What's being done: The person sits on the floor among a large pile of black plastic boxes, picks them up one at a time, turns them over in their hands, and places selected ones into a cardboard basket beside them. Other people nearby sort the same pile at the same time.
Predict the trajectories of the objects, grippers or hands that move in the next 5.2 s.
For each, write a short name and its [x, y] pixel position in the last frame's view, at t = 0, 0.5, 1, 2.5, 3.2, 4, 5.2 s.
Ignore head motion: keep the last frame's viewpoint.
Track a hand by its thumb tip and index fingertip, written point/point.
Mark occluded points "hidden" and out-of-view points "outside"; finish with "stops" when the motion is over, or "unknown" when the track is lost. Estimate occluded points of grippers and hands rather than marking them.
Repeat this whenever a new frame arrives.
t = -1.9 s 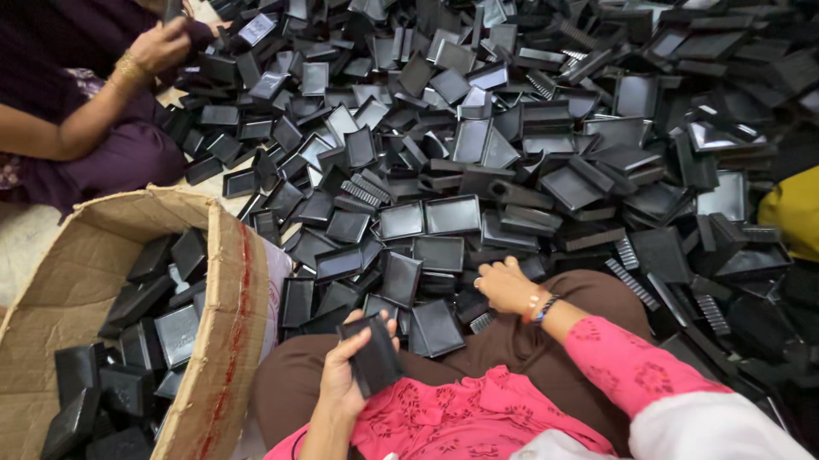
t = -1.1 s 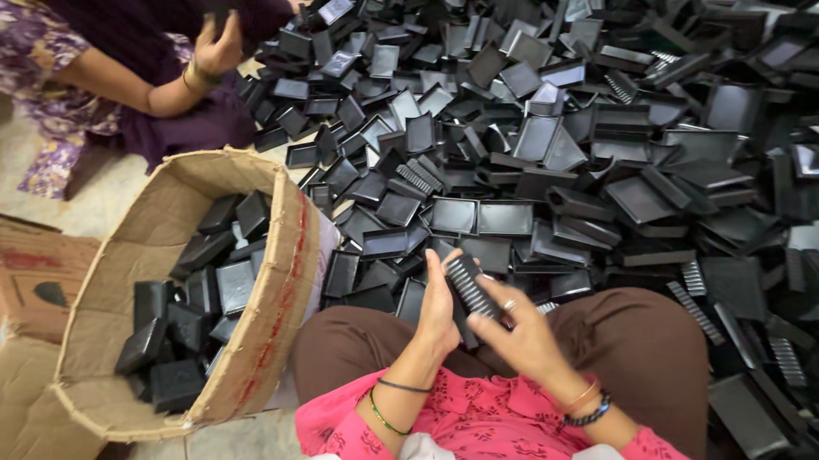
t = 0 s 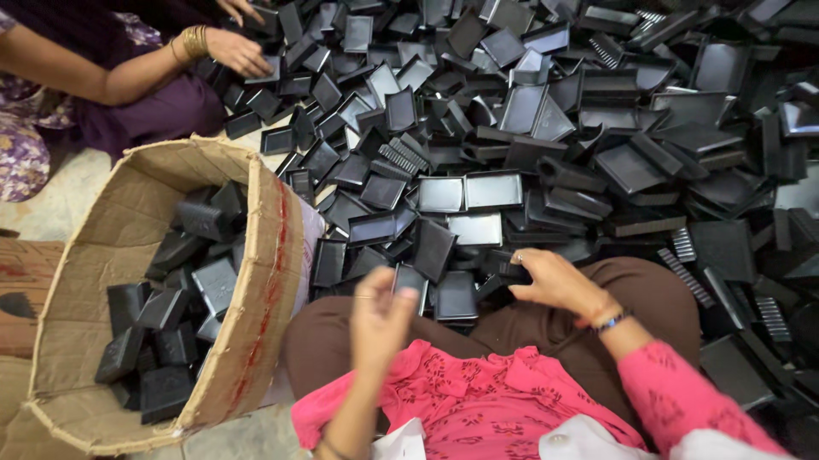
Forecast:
black plastic box tray: [507, 266] [490, 262] [438, 314] [435, 287] hidden hidden hidden
black plastic box lid: hidden hidden [527, 229] [431, 278] [104, 374] stops
black plastic box tray: hidden hidden hidden hidden [445, 295] [420, 308] hidden
black plastic box lid: hidden hidden hidden hidden hidden [434, 289] [229, 241]
left hand: [409, 294]/[392, 273] [482, 304]/[436, 255] [427, 267]/[428, 270] [450, 299]/[444, 288] [406, 292]/[390, 272] [378, 269]/[412, 248] [404, 271]/[396, 260]
right hand: [507, 290]/[511, 270] [490, 281]/[485, 264] [530, 251]/[536, 236] [464, 290]/[451, 282] [454, 322]/[457, 310] [435, 318]/[435, 274] [436, 295]/[436, 295]

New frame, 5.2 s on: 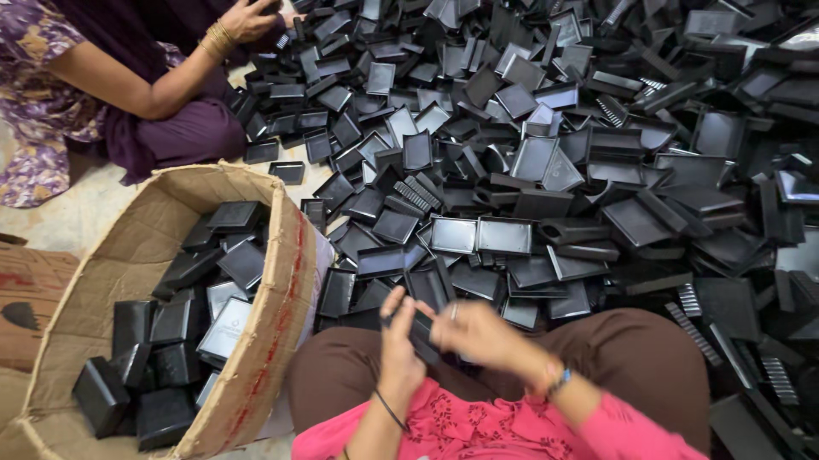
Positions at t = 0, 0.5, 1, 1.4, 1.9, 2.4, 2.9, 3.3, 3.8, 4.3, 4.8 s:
black plastic box tray: [424, 335] [411, 334] [415, 344] [440, 355] [448, 366] [442, 380] [234, 334] hidden hidden hidden hidden
black plastic box lid: [504, 236] [504, 236] [509, 221] [527, 282] [467, 357] [453, 382] [235, 334] [172, 392] stops
black plastic box tray: hidden hidden hidden hidden hidden hidden [476, 327] [431, 376] [435, 389] [432, 371] [422, 360]
black plastic box lid: hidden hidden hidden hidden hidden hidden hidden [475, 341] [456, 354] [446, 356] [447, 376]
left hand: [411, 306]/[403, 294] [398, 299]/[396, 300] [405, 303]/[406, 305] [434, 306]/[439, 314] [433, 306]/[445, 307] [387, 321]/[435, 315] [191, 326]/[190, 338] [426, 340]/[413, 323] [416, 332]/[439, 332] [385, 311]/[439, 313] [370, 316]/[422, 309]
right hand: [442, 332]/[443, 332] [492, 304]/[495, 298] [474, 248]/[490, 236] [546, 285]/[552, 273] [475, 396]/[480, 356] [463, 421]/[464, 370] [472, 342]/[480, 323] [447, 396]/[443, 392] [462, 337]/[464, 306] [449, 360]/[450, 323] [457, 392]/[456, 347]

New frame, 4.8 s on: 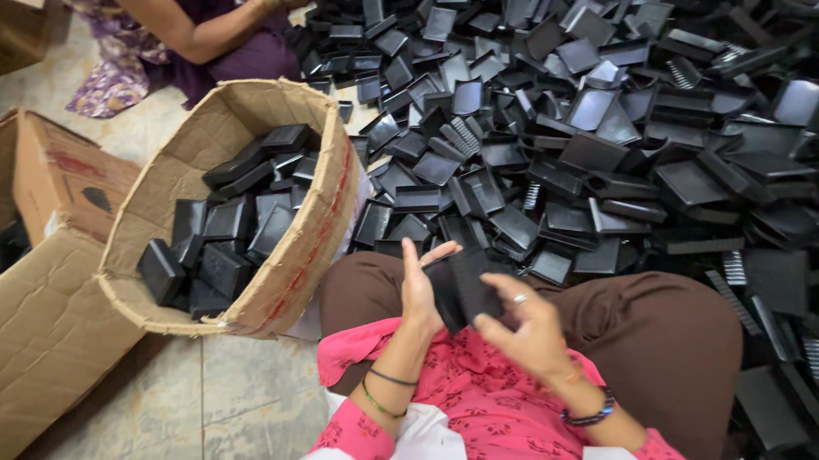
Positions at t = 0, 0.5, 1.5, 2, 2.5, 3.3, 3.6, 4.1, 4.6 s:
black plastic box tray: [447, 294] [458, 307] hidden hidden hidden hidden hidden hidden hidden
black plastic box lid: [476, 286] [464, 299] [271, 149] stops
black plastic box tray: hidden hidden [447, 309] [420, 304] [458, 296] [266, 232] hidden hidden hidden
black plastic box lid: hidden hidden hidden [477, 268] [473, 283] [272, 218] [234, 250] stops
black plastic box tray: hidden hidden hidden hidden hidden [482, 258] [469, 255] [445, 264] [440, 287]
left hand: [403, 245]/[453, 247] [424, 246]/[470, 261] [449, 273]/[441, 263] [378, 258]/[422, 256] [431, 246]/[463, 244] [263, 209]/[230, 225] [448, 264]/[407, 241] [416, 242]/[425, 227] [398, 241]/[443, 242]
right hand: [479, 319]/[484, 279] [471, 334]/[471, 293] [469, 307]/[469, 313] [475, 294]/[474, 255] [464, 300]/[470, 268] [468, 270]/[477, 258] [465, 283]/[471, 282] [514, 239]/[512, 212] [494, 258]/[494, 228]

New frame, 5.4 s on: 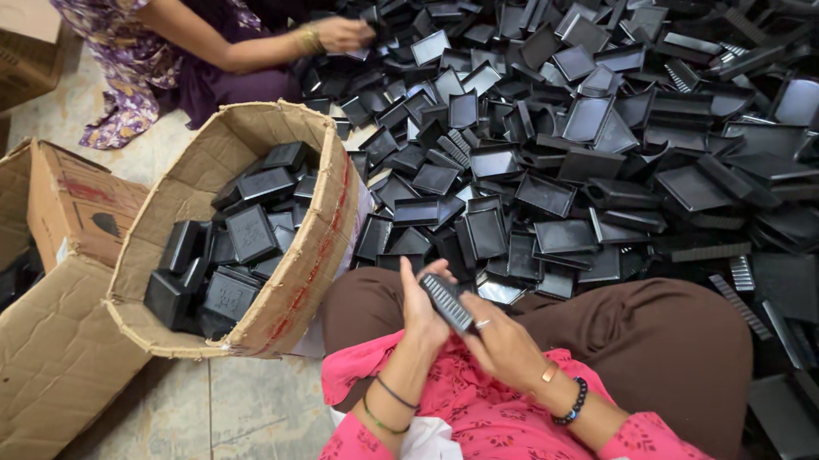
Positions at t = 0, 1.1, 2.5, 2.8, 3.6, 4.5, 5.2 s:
black plastic box tray: [442, 308] [432, 289] hidden hidden hidden hidden hidden
black plastic box lid: [449, 302] [433, 280] [261, 229] hidden hidden hidden hidden
black plastic box tray: hidden [476, 263] [461, 296] [285, 244] hidden hidden hidden
black plastic box lid: hidden hidden [469, 290] [282, 241] [208, 209] stops
black plastic box tray: hidden hidden hidden [502, 261] [449, 303] [470, 288] [442, 304]
black plastic box lid: hidden hidden hidden hidden hidden [497, 271] [439, 297]
left hand: [402, 260]/[441, 264] [419, 256]/[438, 233] [432, 241]/[458, 262] [246, 219]/[244, 242] [450, 273]/[441, 269] [441, 242]/[471, 242] [442, 275]/[434, 247]
right hand: [461, 339]/[462, 298] [477, 274]/[477, 262] [469, 325]/[476, 281] [499, 276]/[501, 261] [480, 316]/[479, 315] [486, 288]/[506, 247] [458, 310]/[448, 292]

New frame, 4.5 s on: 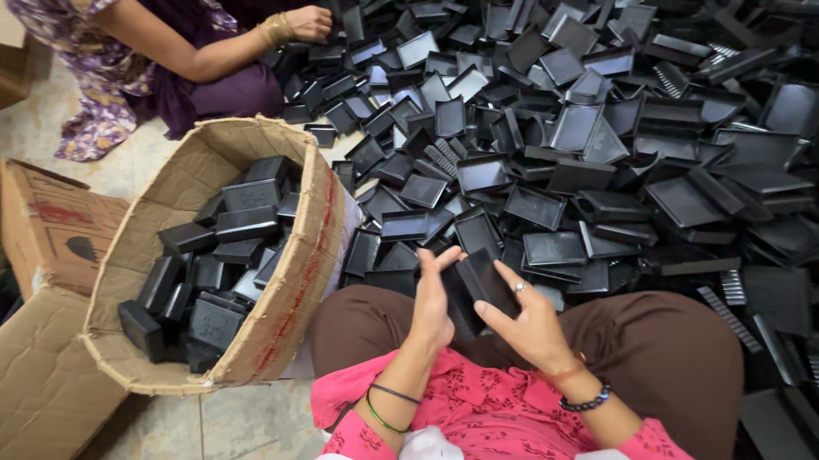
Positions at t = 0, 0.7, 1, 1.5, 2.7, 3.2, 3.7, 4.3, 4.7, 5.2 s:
black plastic box tray: [461, 304] [432, 325] hidden hidden hidden hidden hidden hidden hidden hidden
black plastic box lid: [488, 286] [429, 316] [221, 253] [246, 216] [246, 216] hidden hidden hidden hidden hidden
black plastic box tray: [477, 236] [477, 236] [474, 228] [387, 287] [437, 318] [235, 264] hidden hidden hidden hidden
black plastic box lid: hidden hidden [456, 275] [457, 270] [443, 309] [236, 255] [241, 209] stops
black plastic box tray: hidden hidden hidden hidden hidden [496, 259] [391, 308] [410, 325] [451, 317] [439, 290]
black plastic box lid: hidden hidden hidden hidden hidden hidden [449, 248] [456, 250] [477, 270] [446, 285]
left hand: [430, 258]/[461, 256] [431, 297]/[423, 267] [242, 260]/[276, 240] [380, 283]/[364, 268] [397, 270]/[434, 284] [271, 268]/[210, 270] [357, 270]/[378, 259] [398, 282]/[403, 276] [435, 251]/[459, 250] [427, 262]/[437, 250]
right hand: [476, 308]/[496, 263] [448, 330]/[439, 310] [454, 246]/[474, 237] [436, 289]/[450, 279] [458, 350]/[459, 305] [485, 276]/[490, 270] [443, 258]/[443, 244] [458, 282]/[458, 260] [470, 301]/[495, 249] [449, 322]/[456, 277]

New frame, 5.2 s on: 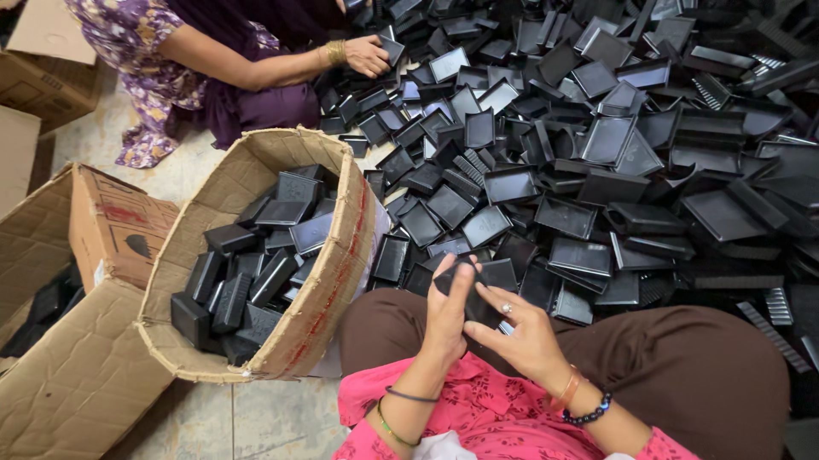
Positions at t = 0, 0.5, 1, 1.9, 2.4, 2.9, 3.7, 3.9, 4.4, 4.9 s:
black plastic box tray: [466, 296] [302, 270] hidden hidden hidden hidden hidden hidden hidden hidden
black plastic box lid: [472, 293] [305, 263] [314, 231] [314, 231] [314, 231] hidden hidden hidden hidden hidden
black plastic box tray: [496, 276] [477, 272] [430, 295] [485, 310] [451, 327] hidden hidden hidden hidden hidden
black plastic box lid: hidden hidden [467, 256] [510, 276] [456, 307] [303, 238] stops
black plastic box tray: hidden hidden hidden hidden hidden [459, 271] [464, 294] [468, 299] [493, 304] [490, 303]
black plastic box lid: hidden hidden hidden hidden hidden hidden [579, 278] [571, 298] [525, 286] [487, 289]
left hand: [455, 269]/[465, 257] [296, 274]/[330, 255] [412, 271]/[403, 261] [452, 255]/[487, 249] [418, 270]/[434, 293] [383, 284]/[357, 268] [428, 253]/[464, 259] [428, 257]/[468, 261] [453, 259]/[493, 256] [485, 275]/[479, 255]
right hand: [475, 328]/[483, 285] [477, 285]/[484, 248] [461, 284]/[465, 284] [497, 302]/[508, 266] [468, 350]/[471, 320] [456, 284]/[465, 266] [596, 324]/[577, 281] [568, 329]/[570, 280] [529, 311]/[531, 277] [499, 316]/[497, 288]

